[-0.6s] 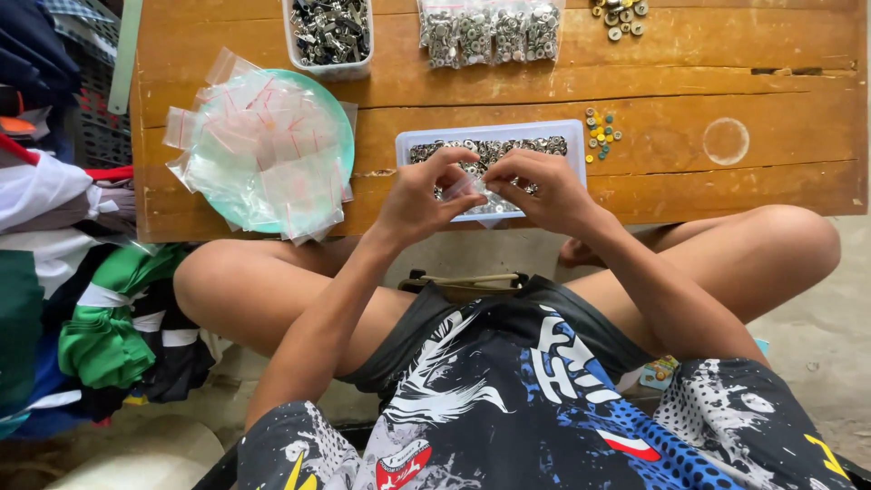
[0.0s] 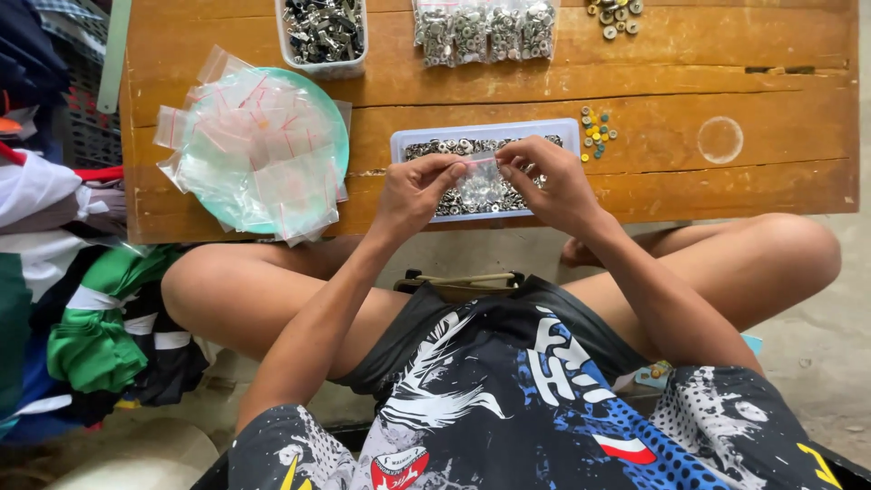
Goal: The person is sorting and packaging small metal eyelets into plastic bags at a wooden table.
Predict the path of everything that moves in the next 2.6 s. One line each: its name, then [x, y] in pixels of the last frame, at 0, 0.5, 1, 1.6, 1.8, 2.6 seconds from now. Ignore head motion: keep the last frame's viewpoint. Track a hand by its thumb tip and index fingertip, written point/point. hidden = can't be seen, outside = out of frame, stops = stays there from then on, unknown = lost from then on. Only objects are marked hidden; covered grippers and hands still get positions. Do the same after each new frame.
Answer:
small clear zip bag: [479, 180] [473, 177] [476, 188] [477, 189] [477, 198] [452, 169]
left hand: [467, 169]/[472, 162] [474, 176]/[469, 173] [483, 189]/[485, 176] [492, 199]/[488, 156] [494, 206]/[496, 171] [476, 178]/[470, 145]
right hand: [504, 167]/[498, 156] [500, 178]/[478, 168] [488, 200]/[481, 192] [476, 218]/[476, 196] [472, 228]/[485, 198] [526, 159]/[517, 145]

